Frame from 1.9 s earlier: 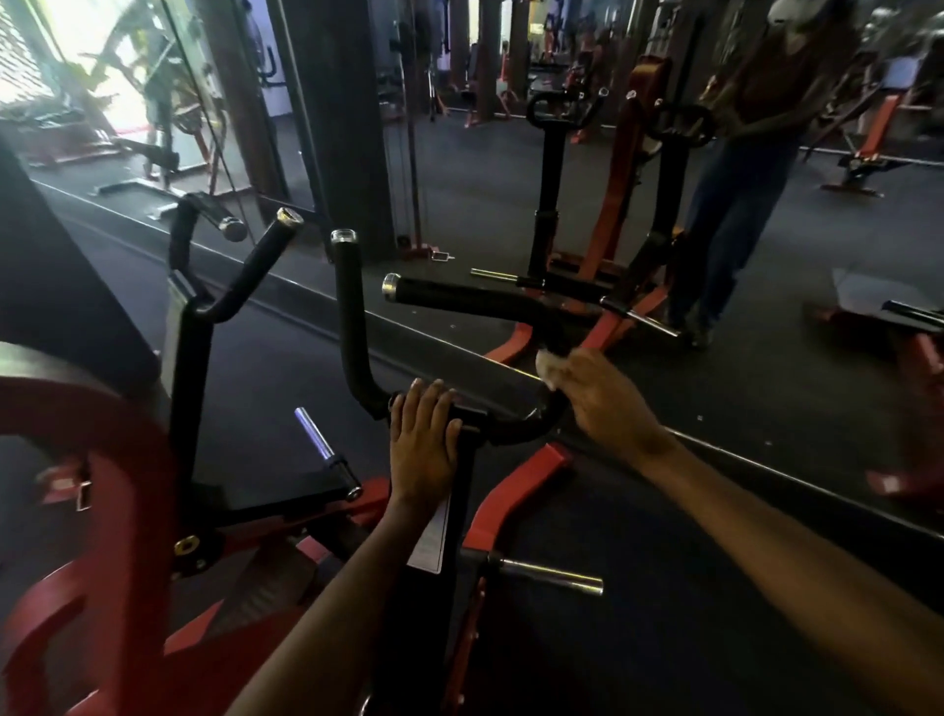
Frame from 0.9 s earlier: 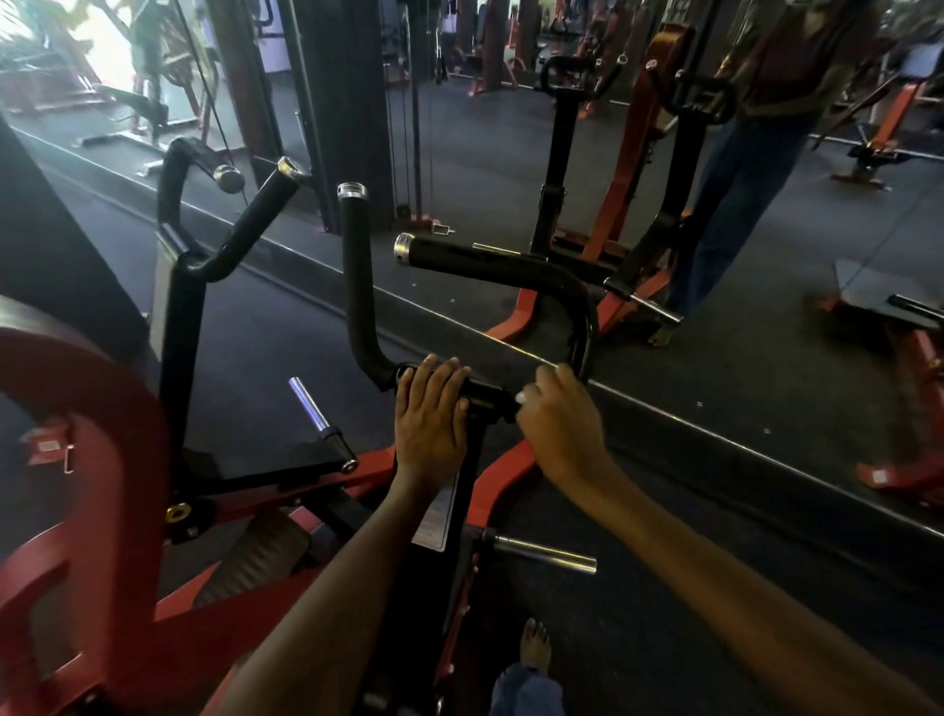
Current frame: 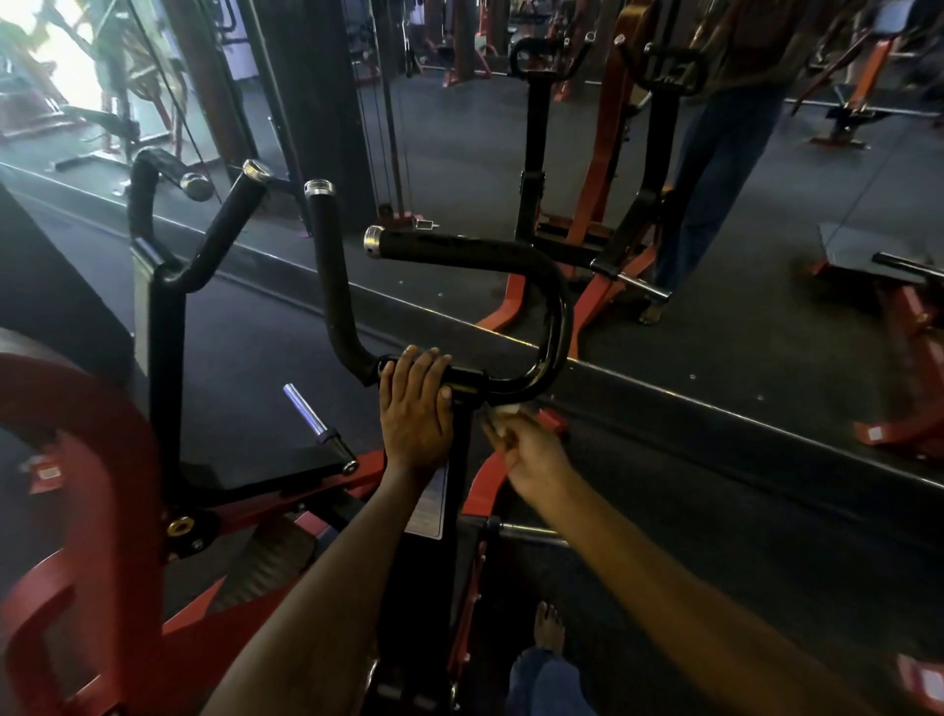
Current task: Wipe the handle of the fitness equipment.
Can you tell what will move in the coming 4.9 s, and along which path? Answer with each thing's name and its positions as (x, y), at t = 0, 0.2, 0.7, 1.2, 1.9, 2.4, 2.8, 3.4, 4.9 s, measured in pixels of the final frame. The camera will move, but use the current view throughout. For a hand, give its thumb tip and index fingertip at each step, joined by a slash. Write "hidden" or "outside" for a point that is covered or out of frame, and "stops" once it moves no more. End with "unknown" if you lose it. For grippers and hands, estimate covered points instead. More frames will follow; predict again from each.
small white wipe: (501, 412) (511, 411) (579, 294) (542, 245) (547, 273) (561, 255) (572, 240) (534, 296) (526, 248)
right hand: (502, 420)/(504, 411) (511, 411)/(506, 401) (577, 295)/(565, 287) (548, 278)/(543, 253) (563, 314)/(543, 276) (545, 316)/(538, 306) (566, 246)/(552, 237) (553, 288)/(527, 294) (547, 264)/(520, 239)

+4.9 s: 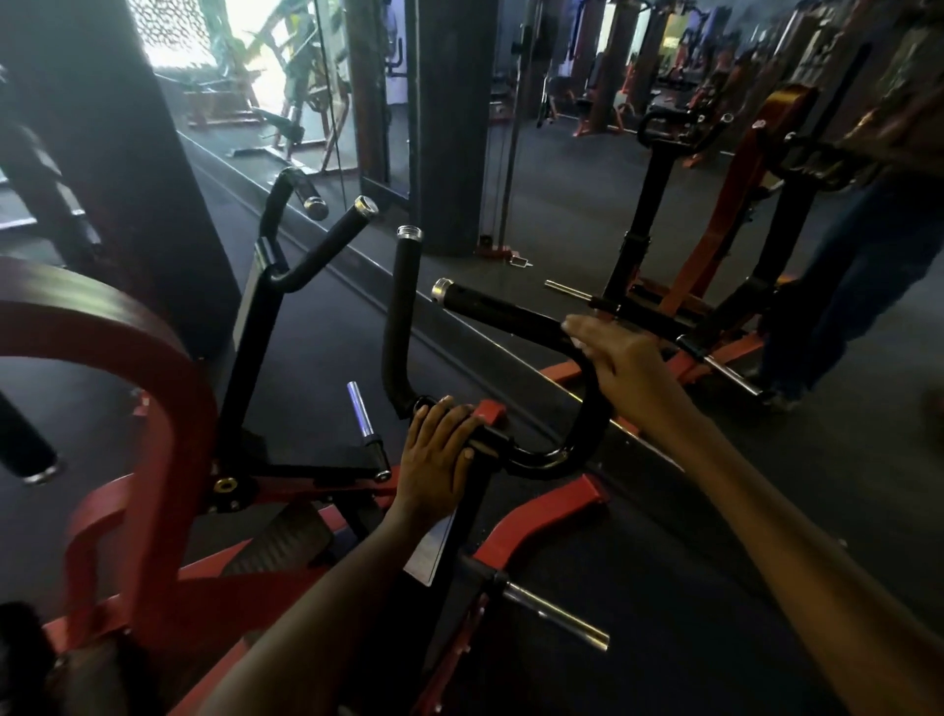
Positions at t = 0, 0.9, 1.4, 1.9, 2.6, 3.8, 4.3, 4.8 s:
small white wipe: (574, 335) hidden hidden hidden (524, 313) hidden (434, 292) (497, 298)
right hand: (591, 356)/(570, 326) (494, 310)/(473, 289) (476, 321)/(453, 306) (498, 338)/(465, 331) (526, 316)/(522, 335) (462, 284)/(453, 281) (468, 315)/(437, 300) (508, 303)/(486, 289)

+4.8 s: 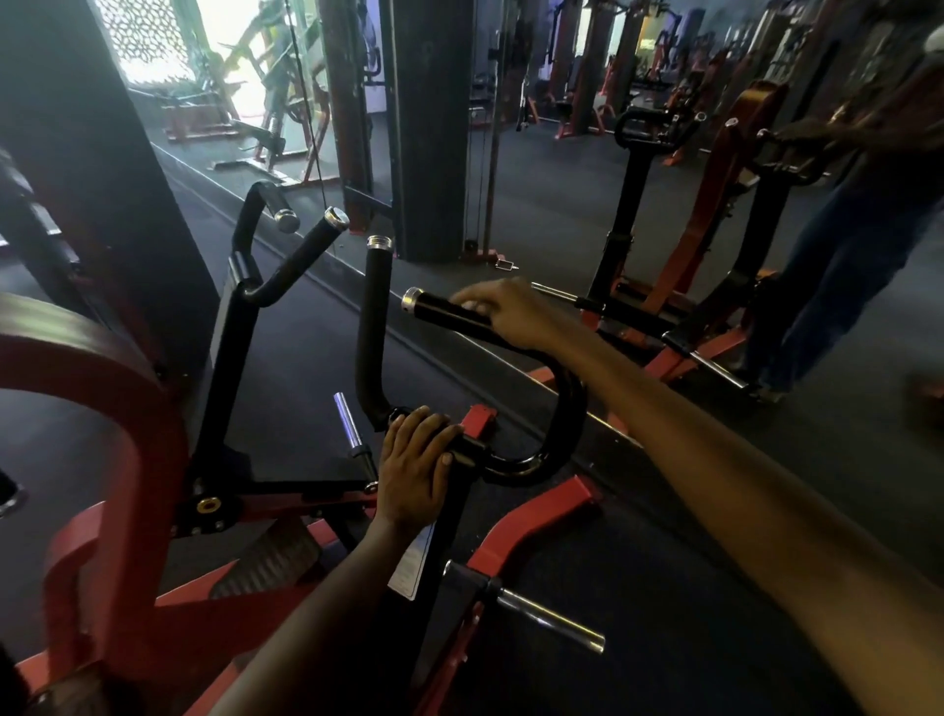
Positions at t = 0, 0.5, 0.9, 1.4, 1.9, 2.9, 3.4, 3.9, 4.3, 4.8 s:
small white wipe: (472, 306) (500, 316) (518, 323) (497, 329) (546, 412) (585, 356) (597, 411) (589, 411) (588, 384) (541, 454)
right hand: (483, 310)/(461, 297) (552, 345)/(515, 314) (562, 359)/(517, 335) (541, 366)/(502, 346) (573, 437)/(549, 420) (585, 359)/(574, 352) (580, 424)/(561, 407) (572, 452)/(592, 419) (576, 430)/(593, 395) (581, 479)/(548, 442)

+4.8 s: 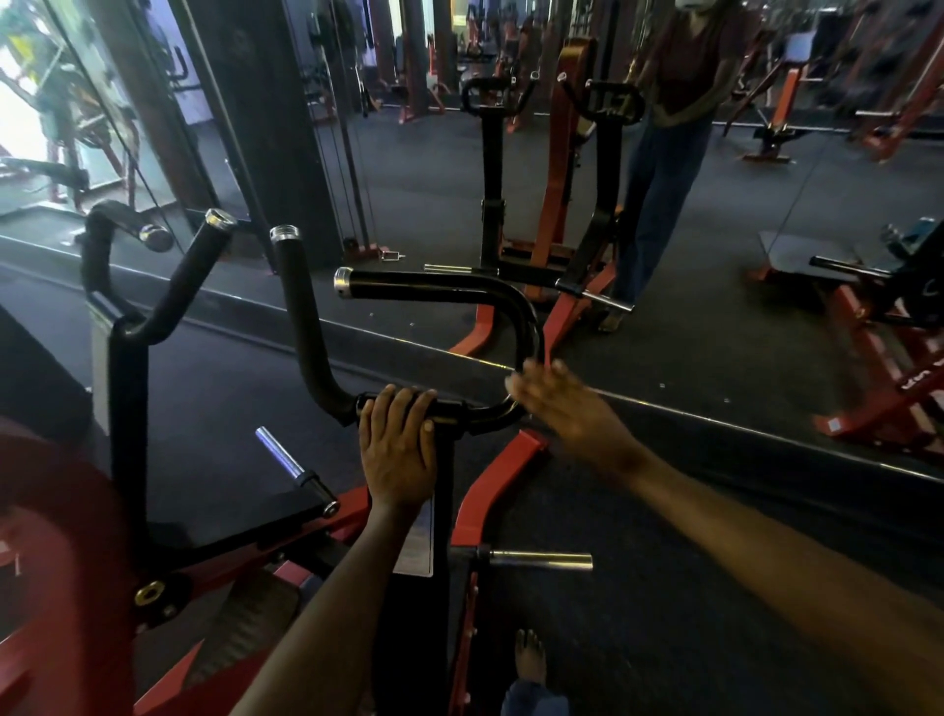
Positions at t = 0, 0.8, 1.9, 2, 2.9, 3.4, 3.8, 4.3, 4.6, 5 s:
small white wipe: (513, 385) hidden (488, 270) (484, 260) (401, 366) (309, 350) (302, 318) (292, 324) (287, 316) (290, 352)
left hand: (422, 417)/(424, 392) (422, 412)/(424, 388) (422, 412)/(426, 389) (422, 408)/(424, 386) (328, 460)/(310, 433) outside outside outside outside outside
right hand: (554, 394)/(517, 371) (546, 342)/(531, 329) (497, 265)/(478, 274) (492, 257)/(477, 266) (409, 368)/(393, 362) (314, 348)/(304, 349) (314, 327)/(302, 317) (340, 369)/(301, 355) (333, 335)/(299, 321) (311, 352)/(291, 358)

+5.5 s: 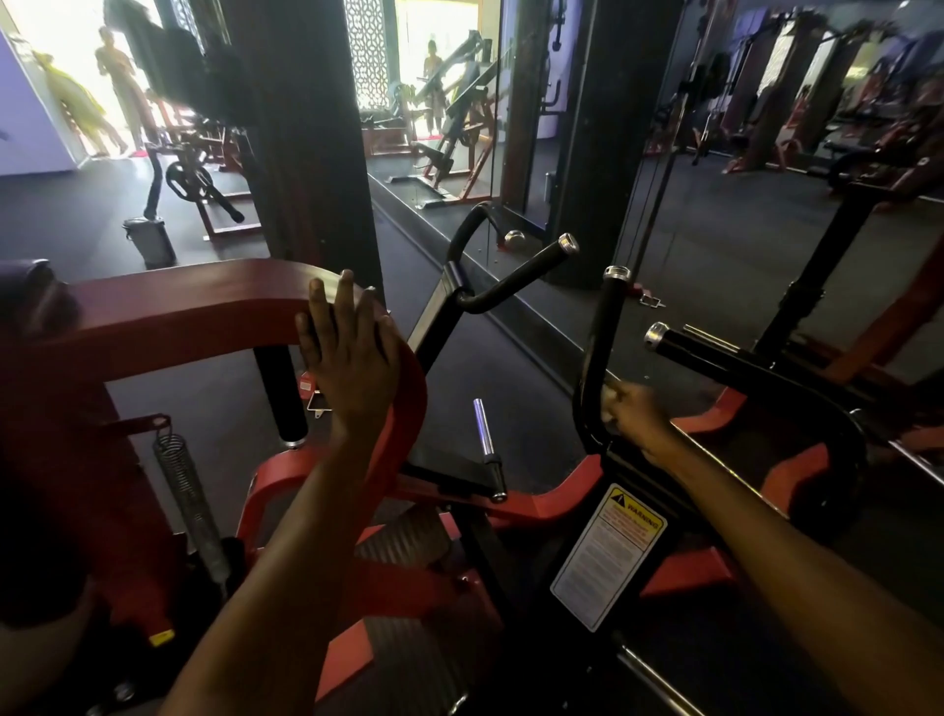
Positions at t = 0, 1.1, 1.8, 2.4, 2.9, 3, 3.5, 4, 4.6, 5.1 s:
small white wipe: hidden hidden (592, 310) (617, 272) (616, 273) (616, 273) (615, 274) (581, 326) (595, 298) (581, 346)
left hand: (374, 312)/(359, 283) (378, 317)/(366, 292) (369, 304)/(354, 278) (335, 293)/(328, 298) (337, 294)/(329, 298) (336, 291)/(328, 297) (342, 298)/(327, 299) (563, 463)/(569, 427) (637, 520)/(647, 475) (632, 519)/(642, 474)
right hand: (608, 403)/(595, 404) (617, 347)/(599, 341) (599, 328)/(596, 297) (604, 307)/(595, 281) (583, 353)/(573, 347) (591, 333)/(581, 330) (616, 296)/(605, 275) (597, 349)/(586, 349) (608, 318)/(589, 311) (600, 355)/(582, 352)

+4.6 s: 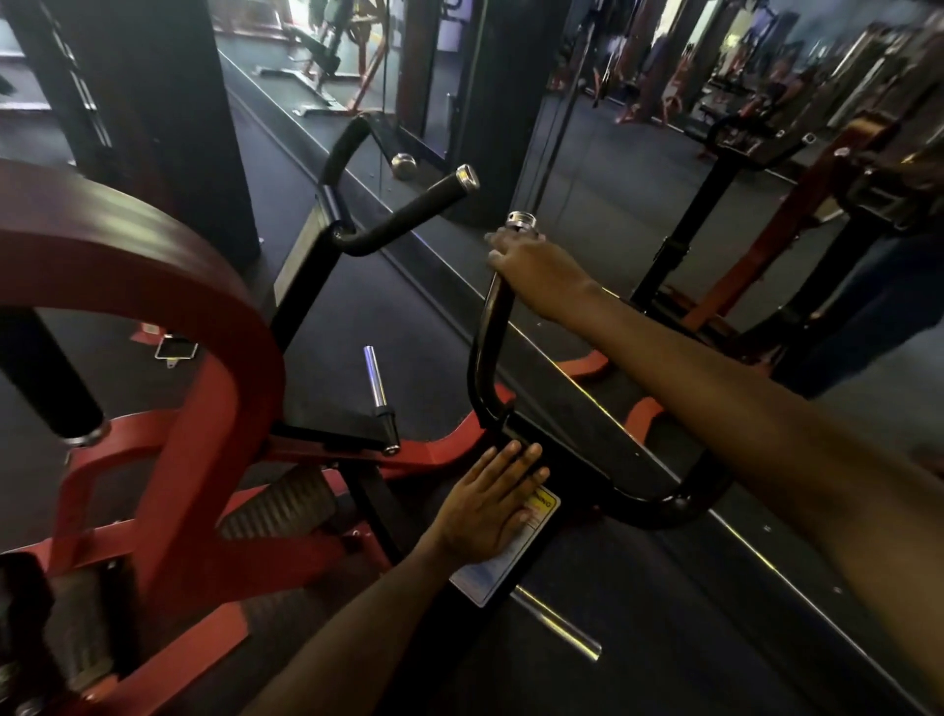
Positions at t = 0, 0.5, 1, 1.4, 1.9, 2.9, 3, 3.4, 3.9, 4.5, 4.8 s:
small white wipe: (496, 247) (478, 304) hidden hidden hidden (477, 413) (478, 401) (484, 340) (491, 256) (524, 372) (503, 382)
right hand: (508, 272)/(488, 261) (498, 315)/(479, 310) (538, 279)/(527, 272) (533, 262)/(522, 264) (512, 337)/(498, 344) (497, 407)/(482, 423) (497, 406)/(482, 417) (503, 347)/(496, 341) (513, 276)/(491, 247) (523, 371)/(521, 367) (503, 389)/(499, 388)

